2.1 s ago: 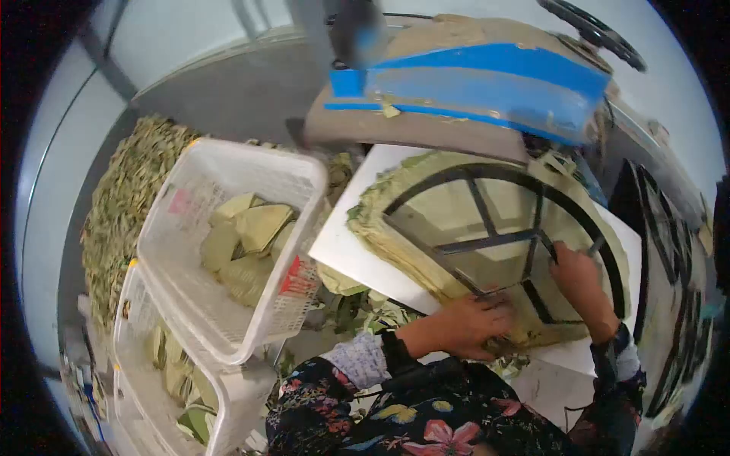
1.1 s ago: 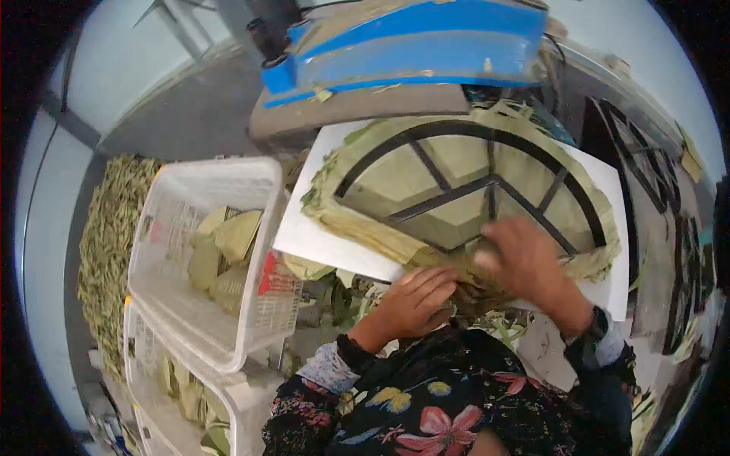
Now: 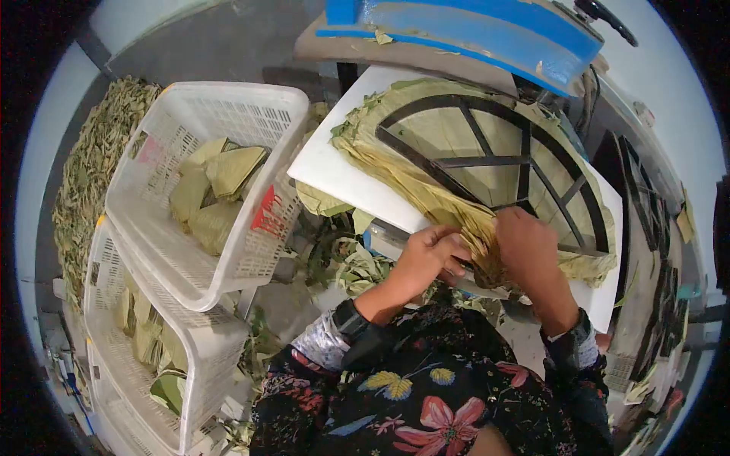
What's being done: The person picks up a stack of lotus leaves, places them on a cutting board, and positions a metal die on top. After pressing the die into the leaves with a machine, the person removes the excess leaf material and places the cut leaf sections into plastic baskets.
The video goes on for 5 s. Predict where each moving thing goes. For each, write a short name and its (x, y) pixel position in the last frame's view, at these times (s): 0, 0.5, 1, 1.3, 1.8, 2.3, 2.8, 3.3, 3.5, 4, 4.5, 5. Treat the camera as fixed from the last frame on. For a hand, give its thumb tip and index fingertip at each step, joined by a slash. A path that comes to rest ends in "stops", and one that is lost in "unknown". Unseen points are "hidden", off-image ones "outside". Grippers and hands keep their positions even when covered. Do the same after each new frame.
black fan-shaped metal cutting die: (513, 165) (518, 162) (524, 152) (526, 153) (536, 155) (548, 159) (520, 155) (504, 159) (508, 159) (511, 161) (531, 173) (530, 176)
stack of dried lotus leaves: (485, 182) (488, 178) (491, 177) (490, 167) (488, 163) (486, 159) (493, 173) (477, 169) (477, 169) (487, 170) (547, 194) (560, 214)
left hand: (457, 238)/(462, 233) (465, 204)/(468, 215) (462, 202)/(463, 206) (463, 201)/(464, 205) unknown
right hand: (500, 227)/(504, 226) (510, 218)/(513, 220) (497, 186)/(499, 190) (490, 209)/(490, 207) unknown

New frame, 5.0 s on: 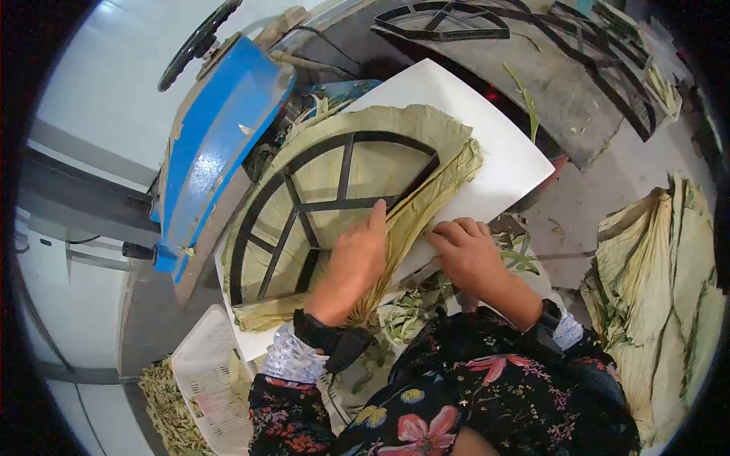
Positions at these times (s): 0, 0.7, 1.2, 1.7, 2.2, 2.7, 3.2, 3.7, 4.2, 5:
stack of dried lotus leaves: (336, 217) (351, 201) (349, 197) (339, 191) (284, 233) (302, 232) (331, 225) (436, 159) stops
blue press swing arm: (217, 154) (217, 154) (217, 154) (217, 154) (217, 154) (221, 163) (215, 175) (233, 204) (234, 197) (238, 196)
left hand: (376, 241)/(374, 204) (391, 238)/(381, 197) (390, 228)/(377, 189) (383, 226)/(378, 192) (305, 264)/(292, 235) (124, 249)/(128, 249) (134, 261)/(138, 262) (121, 294)/(128, 282) (129, 287)/(136, 278) (147, 288)/(154, 280)
right hand: (444, 260)/(430, 234) (432, 251)/(425, 225) (433, 240)/(426, 221) (434, 228)/(430, 217) (411, 267)/(395, 244) (349, 316)/(331, 304) (351, 321)/(331, 306) (236, 342)/(202, 303) (156, 287)/(162, 304) (189, 284)/(194, 300)

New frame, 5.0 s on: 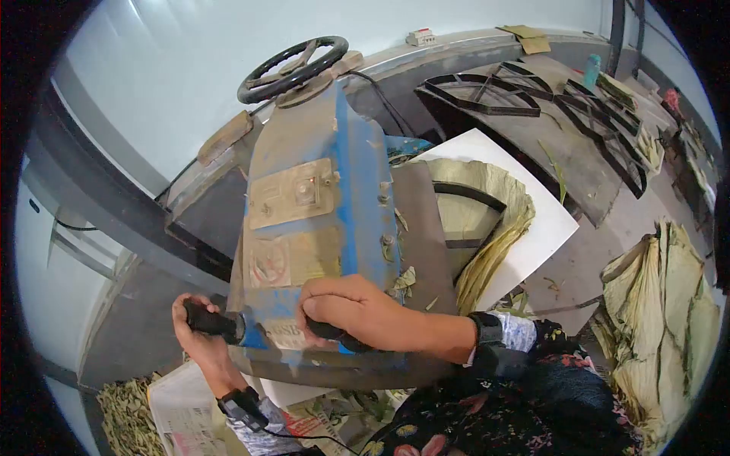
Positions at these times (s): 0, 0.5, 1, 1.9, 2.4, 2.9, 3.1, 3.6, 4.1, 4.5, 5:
black fan-shaped metal cutting die: (468, 217) (468, 217) (468, 217) (468, 217) (468, 217) (468, 217) (468, 217) (468, 217) (468, 217) (382, 251) (390, 280)
stack of dried lotus leaves: (485, 222) (485, 222) (485, 222) (485, 222) (485, 222) (485, 222) (485, 222) (485, 222) (485, 222) (384, 254) (396, 285)
blue press swing arm: (319, 222) (331, 219) (371, 207) (392, 189) (361, 212) (277, 216) (251, 175) stops
left hand: (177, 306)/(187, 297) (179, 318)/(201, 299) (307, 289)/(312, 265) (413, 263)/(413, 251) (219, 314)/(223, 299) (260, 329)/(191, 327) (351, 350)/(333, 323) (397, 355)/(376, 329) outside (364, 298)/(362, 269) (379, 318)/(391, 304)
right hand: (309, 305)/(306, 326) (442, 230)/(404, 260) (535, 132)/(524, 158) (534, 128)/(532, 142) (501, 211)/(462, 192) (494, 181)/(511, 162) (490, 182)/(499, 178) (494, 160)/(477, 150) (466, 328)/(443, 314) (414, 252)/(409, 238) (432, 274)/(429, 268)

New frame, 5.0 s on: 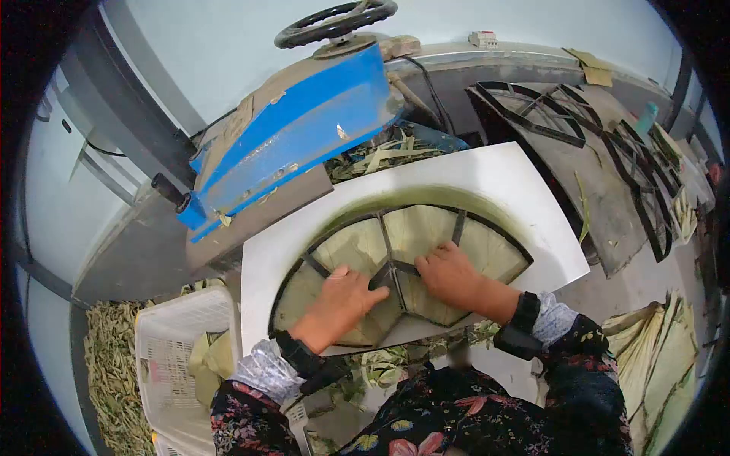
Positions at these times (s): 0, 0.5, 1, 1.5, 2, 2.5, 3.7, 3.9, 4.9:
black fan-shaped metal cutting die: (391, 268) (487, 204) (585, 201) (590, 196) hidden hidden (591, 191) stops
stack of dried lotus leaves: (391, 274) (438, 261) (419, 263) (354, 262) (347, 283) (274, 379) hidden hidden hidden
left hand: (364, 302)/(379, 291) (478, 346)/(487, 314) (470, 301)/(470, 280) (332, 304)/(317, 286) (331, 377)/(336, 367) (268, 406)/(259, 392) (402, 424)/(409, 408) (488, 440)/(497, 426) outside
right hand: (429, 273)/(427, 267) (538, 231)/(541, 220) (612, 219)/(614, 214) (538, 186)/(537, 163) (336, 240)/(332, 225) (364, 293)/(360, 278) (444, 453)/(444, 441) (549, 455)/(569, 441) outside

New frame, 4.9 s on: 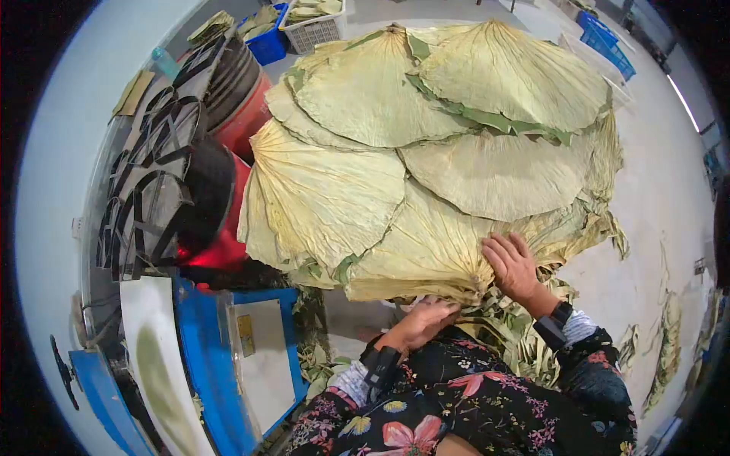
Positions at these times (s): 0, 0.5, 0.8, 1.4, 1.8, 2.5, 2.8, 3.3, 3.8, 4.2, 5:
stack of dried lotus leaves: (445, 245) (446, 259) (412, 315) (113, 366) (87, 402) (97, 416) (115, 405) (114, 394) (128, 391) (167, 407) (167, 402)
left hand: (450, 310)/(462, 295) (380, 299)/(418, 288) (383, 374)/(389, 365) outside/(187, 448) outside outside outside outside outside outside (195, 429)/(175, 425)
right hand: (498, 266)/(488, 247) (490, 299)/(464, 278) (445, 391)/(422, 379) outside/(280, 440) (168, 435)/(157, 419) (141, 390)/(131, 366) (122, 357)/(125, 347) (121, 349)/(119, 340) (129, 348)/(126, 338) (148, 373)/(147, 356) (151, 372)/(152, 364)

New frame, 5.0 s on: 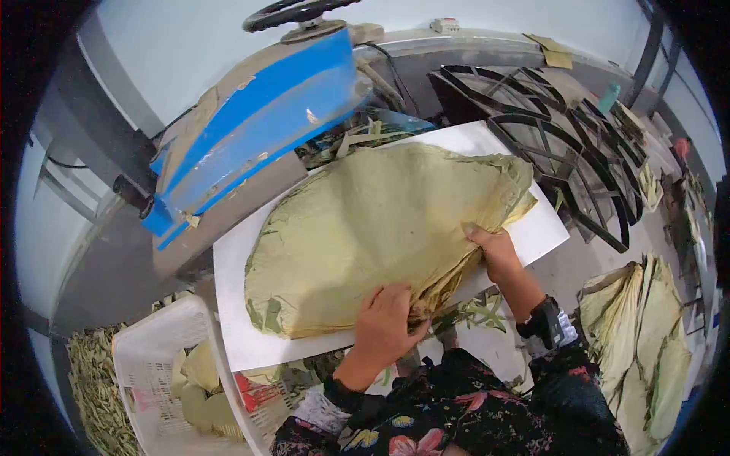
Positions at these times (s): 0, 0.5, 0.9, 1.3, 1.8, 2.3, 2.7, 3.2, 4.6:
stack of dried lotus leaves: (382, 234) (394, 226) (393, 226) (411, 221) (402, 220) (371, 240) (350, 253) (390, 227) (425, 217)
black cross-braced metal cutting die: (610, 160) (612, 155) (612, 153) (613, 152) (608, 160) (527, 150) (316, 255) (409, 184) (486, 170)
left hand: (426, 324)/(411, 288) (424, 321)/(407, 291) (422, 323)/(407, 289) (415, 325)/(397, 294) (420, 321)/(408, 289) (425, 322)/(409, 292) (424, 324)/(407, 296) (423, 322)/(406, 292) (472, 246)/(460, 216)
right hand: (473, 228)/(470, 221) (573, 185)/(582, 169) (577, 187)/(579, 174) (607, 161)/(612, 157) (606, 163)/(605, 160) (574, 181)/(563, 170) (414, 257)/(392, 251) (402, 251)/(383, 247) (516, 237)/(512, 225)

